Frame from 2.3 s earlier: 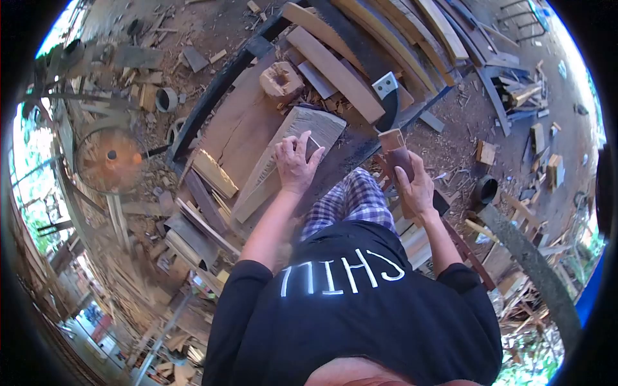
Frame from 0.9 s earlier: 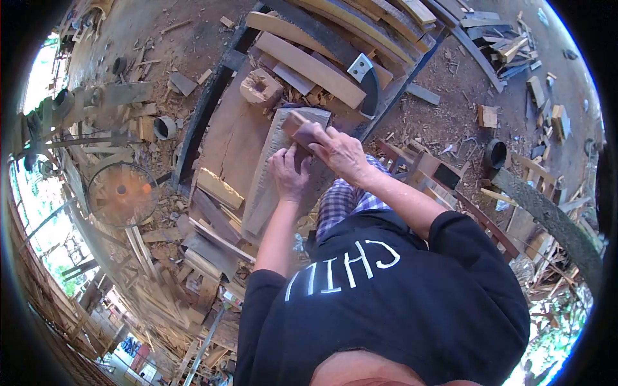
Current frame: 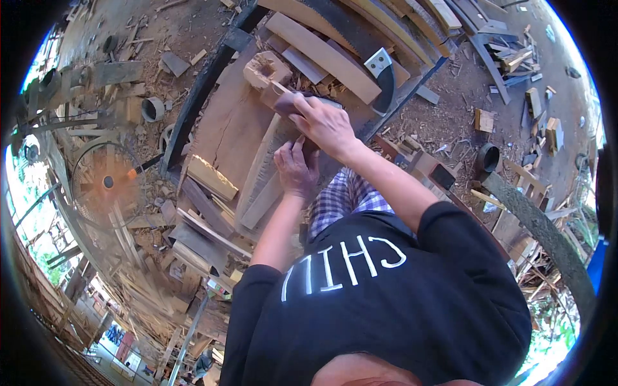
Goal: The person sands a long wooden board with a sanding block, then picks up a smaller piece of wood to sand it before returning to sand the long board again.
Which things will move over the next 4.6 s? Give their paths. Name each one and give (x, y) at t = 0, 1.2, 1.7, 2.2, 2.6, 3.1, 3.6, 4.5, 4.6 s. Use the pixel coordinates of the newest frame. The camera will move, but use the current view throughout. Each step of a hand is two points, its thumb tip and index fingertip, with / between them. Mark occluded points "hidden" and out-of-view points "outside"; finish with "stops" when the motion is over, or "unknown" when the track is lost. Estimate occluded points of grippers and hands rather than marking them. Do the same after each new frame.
wooden sanding block wrapped in sandpaper: (297, 110) (396, 148) (372, 133) (358, 156) (284, 186) (288, 152) (287, 175) (281, 160) (277, 166)
thin flat wooden slat: (309, 149) (258, 171) (291, 154) (291, 154) (292, 151) (290, 149) (294, 148) stops
left hand: (316, 151)/(300, 136) (164, 169)/(170, 164) (266, 207)/(262, 201) (265, 224)/(257, 217) (278, 196)/(261, 182) (279, 194)/(268, 178) stops
right hand: (298, 122)/(301, 99) (395, 141)/(404, 124) (367, 121)/(364, 120) (347, 146)/(358, 138) (282, 195)/(293, 184) (285, 160)/(287, 146) (285, 181)/(288, 168) (281, 171)/(283, 153) (278, 176)/(278, 158)

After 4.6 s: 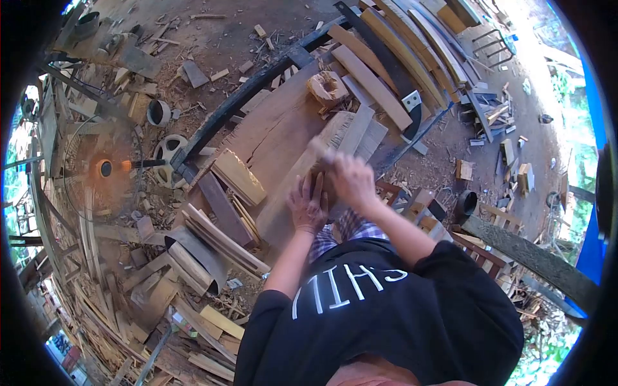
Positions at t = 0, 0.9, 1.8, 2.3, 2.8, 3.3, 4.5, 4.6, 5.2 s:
wooden sanding block wrapped in sandpaper: (335, 163) (335, 168) (334, 171) (338, 153) (393, 117) (372, 177) (369, 194) (385, 188) (360, 162)
thin flat wooden slat: (339, 157) hidden (343, 155) (343, 153) (346, 157) (340, 176) (342, 183) (338, 181) (340, 173)
right hand: (332, 174)/(340, 155) (335, 177)/(340, 163) (339, 171)/(345, 159) (338, 163)/(344, 154) (402, 99)/(388, 102) (381, 160)/(366, 170) (372, 181)/(361, 190) (385, 173)/(376, 183) (353, 169)/(365, 158)

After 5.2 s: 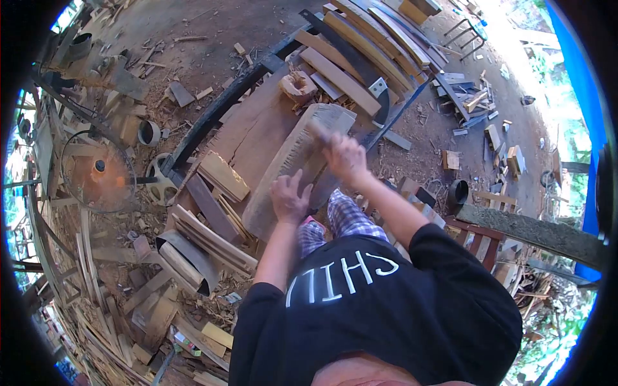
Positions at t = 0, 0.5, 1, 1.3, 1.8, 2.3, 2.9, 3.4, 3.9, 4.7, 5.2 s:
wooden sanding block wrapped in sandpaper: (331, 145) (331, 121) (344, 105) (319, 158) (330, 140) (349, 110) (339, 148) (325, 156) (378, 103) (314, 117) (313, 115)
thin flat wooden slat: (317, 161) (318, 160) (318, 157) (324, 149) (321, 153) (321, 155) (317, 156) (318, 151) (318, 152) (309, 142) (311, 146)
left hand: (309, 186)/(300, 171) (309, 185)/(299, 171) (310, 185)/(298, 171) (310, 186)/(298, 172) (309, 186)/(298, 172) (310, 185)/(298, 170) (313, 182)/(298, 170) (311, 183)/(298, 169) (309, 186)/(295, 173) (313, 156)/(309, 140) (314, 159)/(311, 140)
right hand: (325, 152)/(336, 140) (325, 130)/(337, 121) (338, 109)/(348, 101) (315, 165)/(321, 154) (326, 143)/(333, 135) (343, 116)/(352, 107) (332, 153)/(340, 138) (320, 163)/(324, 148) (372, 95)/(381, 92) (312, 116)/(320, 108) (310, 118)/(318, 110)

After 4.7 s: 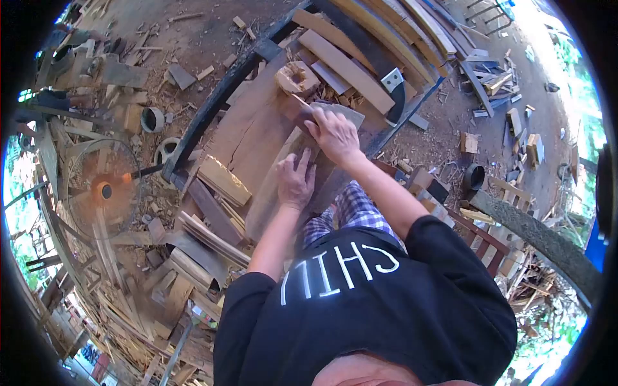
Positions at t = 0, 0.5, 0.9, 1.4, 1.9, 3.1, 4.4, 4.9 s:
wooden sanding block wrapped in sandpaper: (313, 125) (311, 125) (314, 125) (332, 141) (317, 129) (318, 131) (395, 175) (400, 175)
thin flat wooden slat: (309, 152) (311, 156) (313, 156) (315, 155) (314, 154) (311, 156) (314, 152) (324, 162)
left hand: (313, 167)/(308, 150) (314, 170)/(311, 151) (315, 171)/(312, 151) (316, 170)/(312, 150) (316, 171)/(312, 151) (316, 171)/(312, 151) (318, 169)/(308, 149) (329, 166)/(319, 144)
right hand: (310, 125)/(319, 115) (308, 128)/(317, 117) (311, 129)/(321, 121) (325, 140)/(334, 130) (314, 133)/(323, 123) (317, 136)/(325, 124) (390, 175)/(399, 168) (403, 169)/(405, 170)

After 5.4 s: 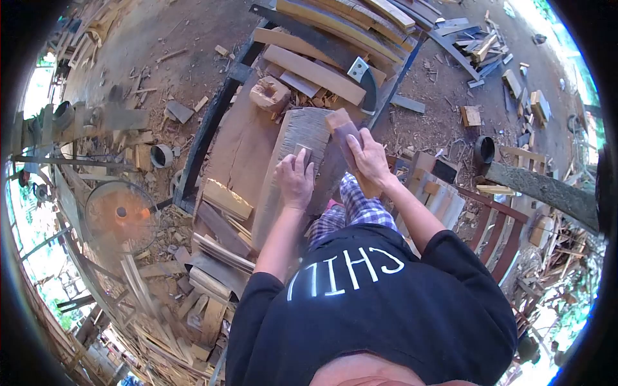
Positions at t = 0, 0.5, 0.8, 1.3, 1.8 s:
wooden sanding block wrapped in sandpaper: (351, 150) (287, 131) (301, 136) (279, 130) (285, 131)
right hand: (350, 137)/(359, 137) (284, 131)/(294, 121) (297, 138)/(306, 128) (274, 131)/(282, 119) (285, 135)/(293, 124)

